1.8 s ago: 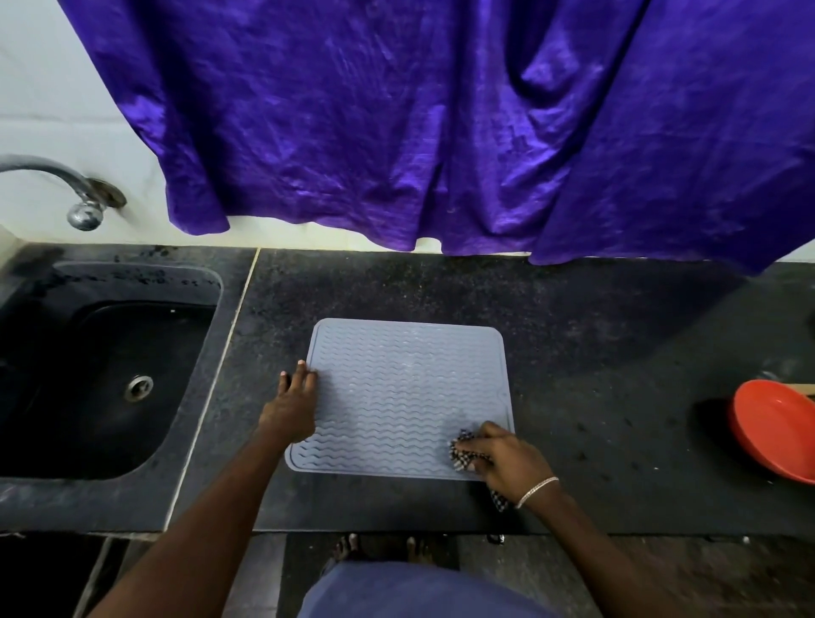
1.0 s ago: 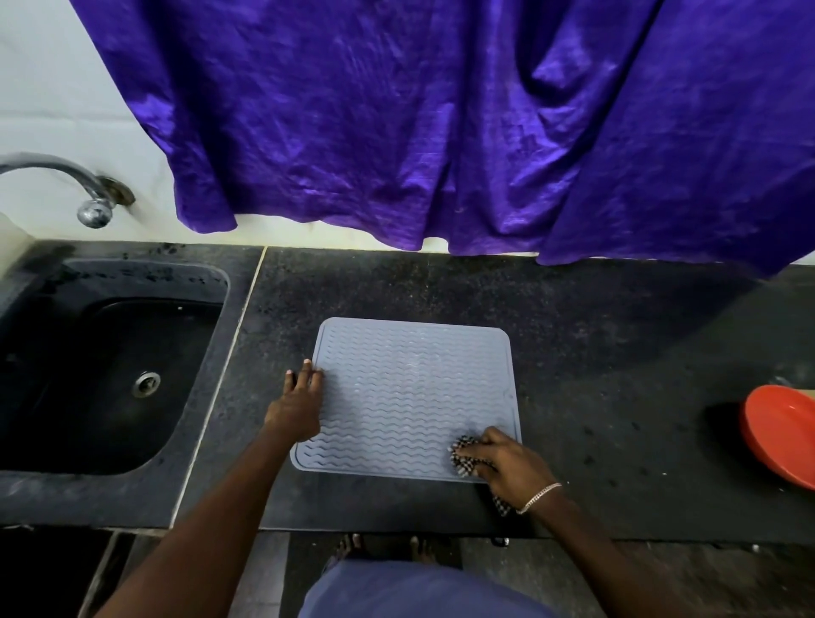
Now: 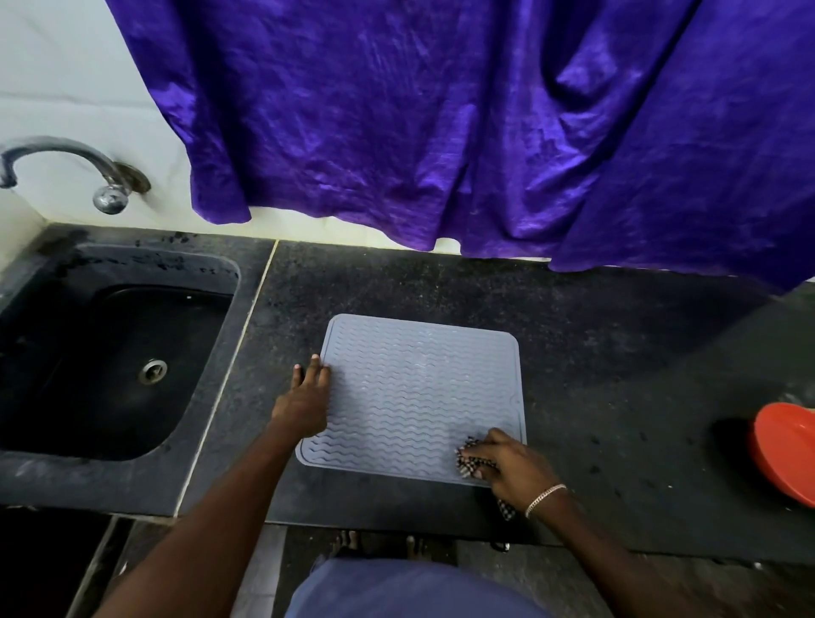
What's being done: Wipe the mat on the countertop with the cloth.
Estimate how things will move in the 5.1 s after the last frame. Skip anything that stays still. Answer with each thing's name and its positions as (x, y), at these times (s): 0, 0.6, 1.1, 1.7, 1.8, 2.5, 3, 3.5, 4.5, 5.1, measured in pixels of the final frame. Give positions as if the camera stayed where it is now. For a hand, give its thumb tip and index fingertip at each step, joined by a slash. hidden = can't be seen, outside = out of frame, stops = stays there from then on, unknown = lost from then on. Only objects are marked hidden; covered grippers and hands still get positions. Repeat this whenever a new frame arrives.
black-and-white checkered cloth: (474, 461) (469, 459) (462, 460) (436, 461) (449, 462) (426, 460) (394, 448) (359, 449) (387, 453) (366, 449)
right hand: (480, 474)/(461, 449) (477, 472)/(457, 447) (468, 475)/(451, 455) (440, 474)/(423, 457) (448, 475)/(433, 456) (432, 469)/(413, 453) (399, 463)/(393, 451) (366, 459)/(349, 445) (394, 462)/(375, 446) (379, 456)/(358, 443)

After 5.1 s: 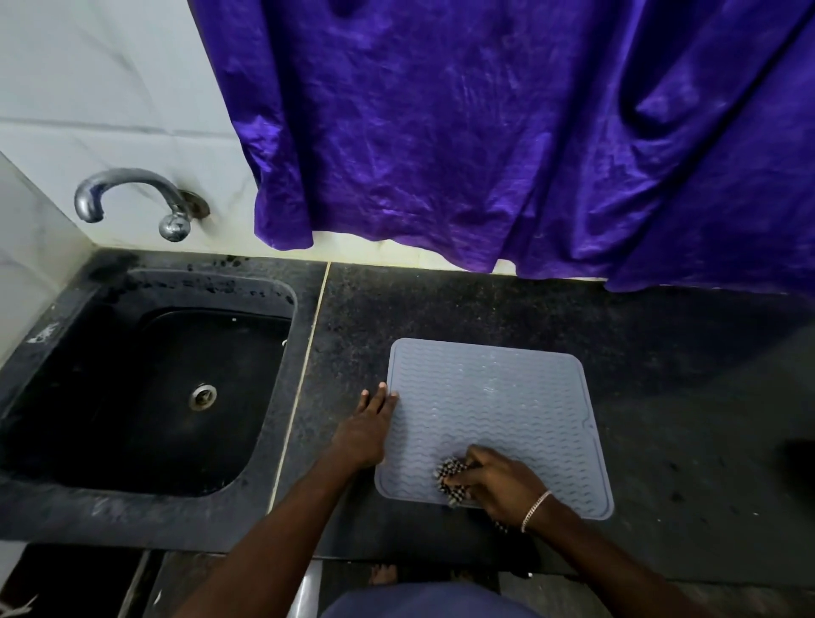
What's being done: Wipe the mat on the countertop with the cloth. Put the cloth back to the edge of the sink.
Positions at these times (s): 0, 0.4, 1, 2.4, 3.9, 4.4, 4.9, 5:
black-and-white checkered cloth: (453, 482) (403, 474) (391, 480) (404, 405) (121, 320) (106, 269) (110, 261) (110, 259)
left hand: (383, 451)/(389, 391) (379, 451)/(390, 390) (386, 447)/(390, 392) (390, 397)/(394, 398) (92, 325)/(76, 315) (70, 283)/(60, 265) (79, 276)/(73, 250) (80, 274)/(76, 250)
right hand: (468, 489)/(443, 476) (409, 485)/(392, 468) (392, 483)/(389, 472) (414, 419)/(413, 357) (132, 312)/(139, 292) (123, 260)/(118, 252) stops

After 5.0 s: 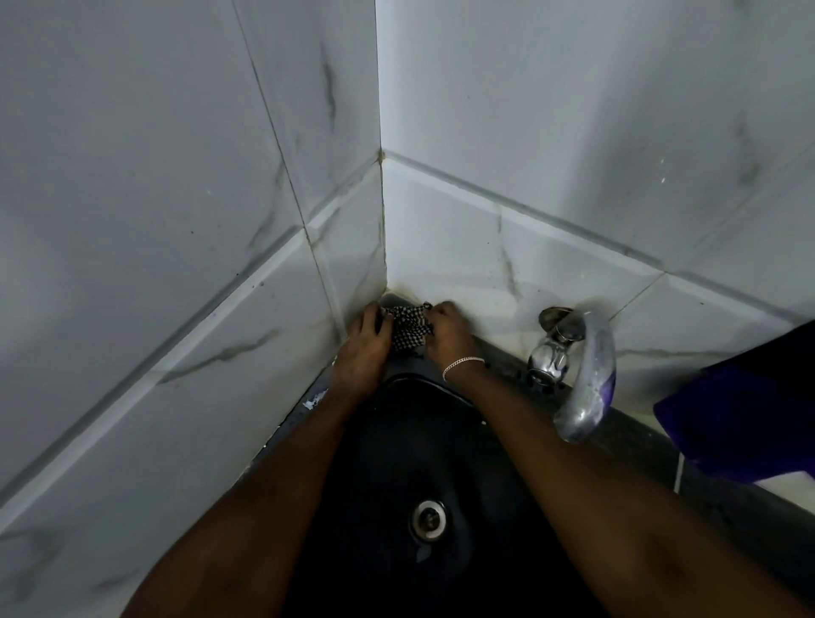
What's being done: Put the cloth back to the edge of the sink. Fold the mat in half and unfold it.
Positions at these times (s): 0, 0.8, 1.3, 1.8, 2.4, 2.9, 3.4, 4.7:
left hand: (384, 348)/(387, 313) (398, 404)/(389, 361) (512, 558)/(499, 487) outside outside outside outside outside
right hand: (435, 341)/(426, 323) (437, 401)/(443, 355) (546, 561)/(565, 499) outside outside outside outside outside

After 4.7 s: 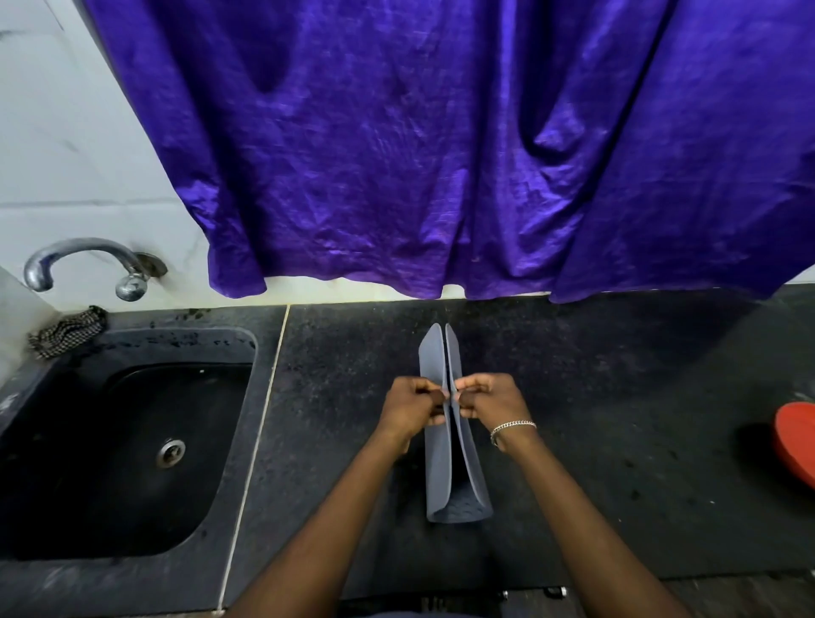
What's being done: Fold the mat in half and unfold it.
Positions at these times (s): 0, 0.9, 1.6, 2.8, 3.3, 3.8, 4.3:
grey ribbed silicone mat: (453, 433) (452, 433) (453, 433) (350, 387) (349, 409) (359, 412) (361, 412)
left hand: (447, 392)/(448, 399) (454, 396)/(448, 397) (429, 377)/(435, 367) (292, 368)/(299, 363) (278, 392)/(289, 389) (281, 418)/(287, 407) (284, 408)/(292, 398)
right hand: (457, 399)/(453, 388) (447, 398)/(451, 389) (465, 409)/(453, 398) (377, 364)/(363, 362) (357, 381)/(347, 380) (340, 385)/(337, 387) (336, 376)/(328, 380)

